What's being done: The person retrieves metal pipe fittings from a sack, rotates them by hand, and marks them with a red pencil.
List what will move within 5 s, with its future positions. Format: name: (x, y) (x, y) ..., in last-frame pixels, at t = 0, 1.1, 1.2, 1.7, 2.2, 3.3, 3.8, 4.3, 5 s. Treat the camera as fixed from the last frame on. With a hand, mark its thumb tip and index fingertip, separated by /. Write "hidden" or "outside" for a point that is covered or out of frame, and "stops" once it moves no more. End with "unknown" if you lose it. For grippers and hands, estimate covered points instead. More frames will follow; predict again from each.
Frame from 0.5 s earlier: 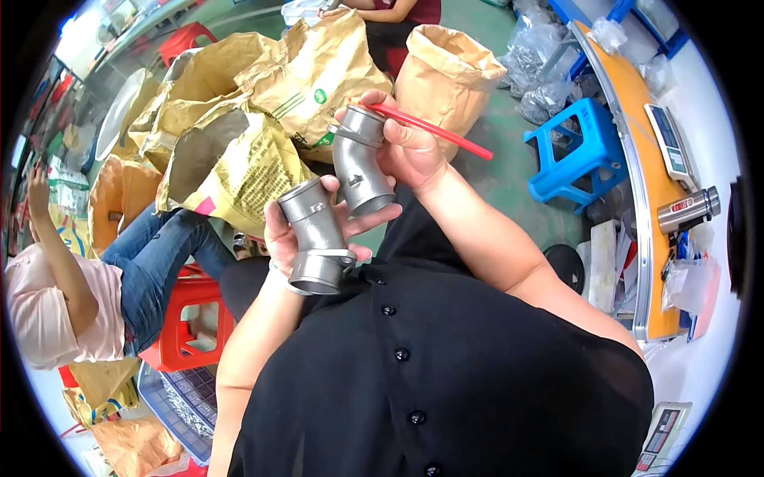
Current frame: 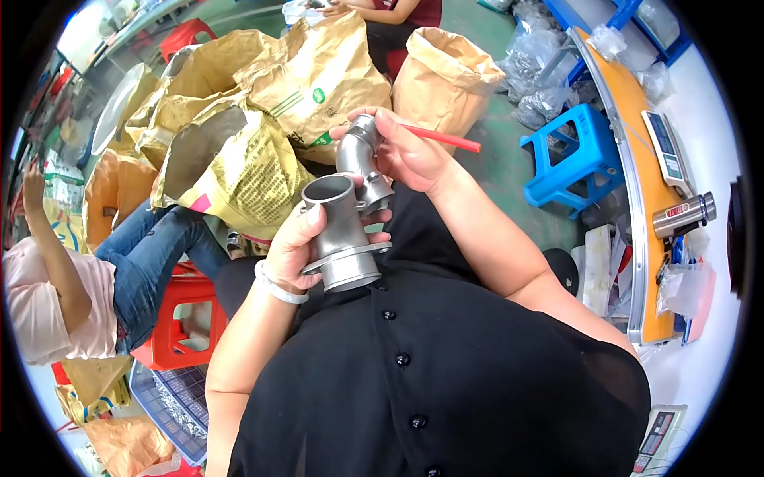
metal elbow pipe fitting: (341, 234) (330, 241) (329, 244) (331, 243) (336, 238) (342, 231) (337, 229) (322, 230) (313, 233)
metal elbow pipe fitting: (358, 159) (364, 169) (364, 173) (380, 167) (398, 163) (399, 155) (435, 117) (438, 122) (442, 136)
red pencil: (425, 132) (446, 149) (447, 155) (451, 138) (452, 130) (445, 127) (481, 117) (480, 116) (472, 110)
left hand: (313, 208)/(365, 179) (292, 229)/(347, 195) (298, 234)/(350, 200) (305, 233)/(352, 199) (310, 225)/(358, 191) (315, 210)/(361, 183) (310, 201)/(352, 183) (294, 202)/(334, 189) (283, 204)/(321, 192)
right hand: (381, 112)/(350, 117) (397, 136)/(367, 104) (392, 143)/(365, 107) (411, 125)/(378, 101) (429, 124)/(397, 98) (431, 116)/(402, 94) (460, 91)/(442, 81) (460, 95)/(441, 84) (466, 100)/(435, 85)

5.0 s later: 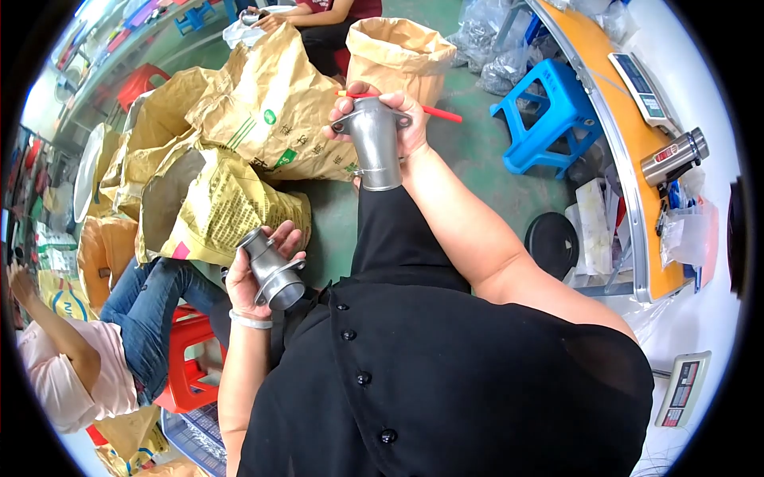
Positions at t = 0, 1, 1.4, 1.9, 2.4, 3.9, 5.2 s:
metal elbow pipe fitting: (271, 270) (285, 247) (288, 214) (290, 221) (291, 227) (272, 172) (229, 286)
metal elbow pipe fitting: (375, 141) (421, 74) (432, 18) (421, 41) (431, 54) hidden hidden
red pencil: (401, 104) (470, 62) (465, 14) (440, 35) (440, 38) hidden (328, 264)
left hand: (235, 250)/(270, 227) (254, 224)/(281, 214) (263, 193)/(286, 188) (265, 198)/(288, 194) (264, 205)/(288, 198) (251, 166)/(277, 154) (204, 300)/(220, 234)
right hand: (392, 94)/(354, 88) (441, 47)/(428, 44) (449, 1)/outside (437, 23)/(421, 7) (446, 30)/(429, 12) (406, 46)/(405, 53) (286, 293)/(259, 252)

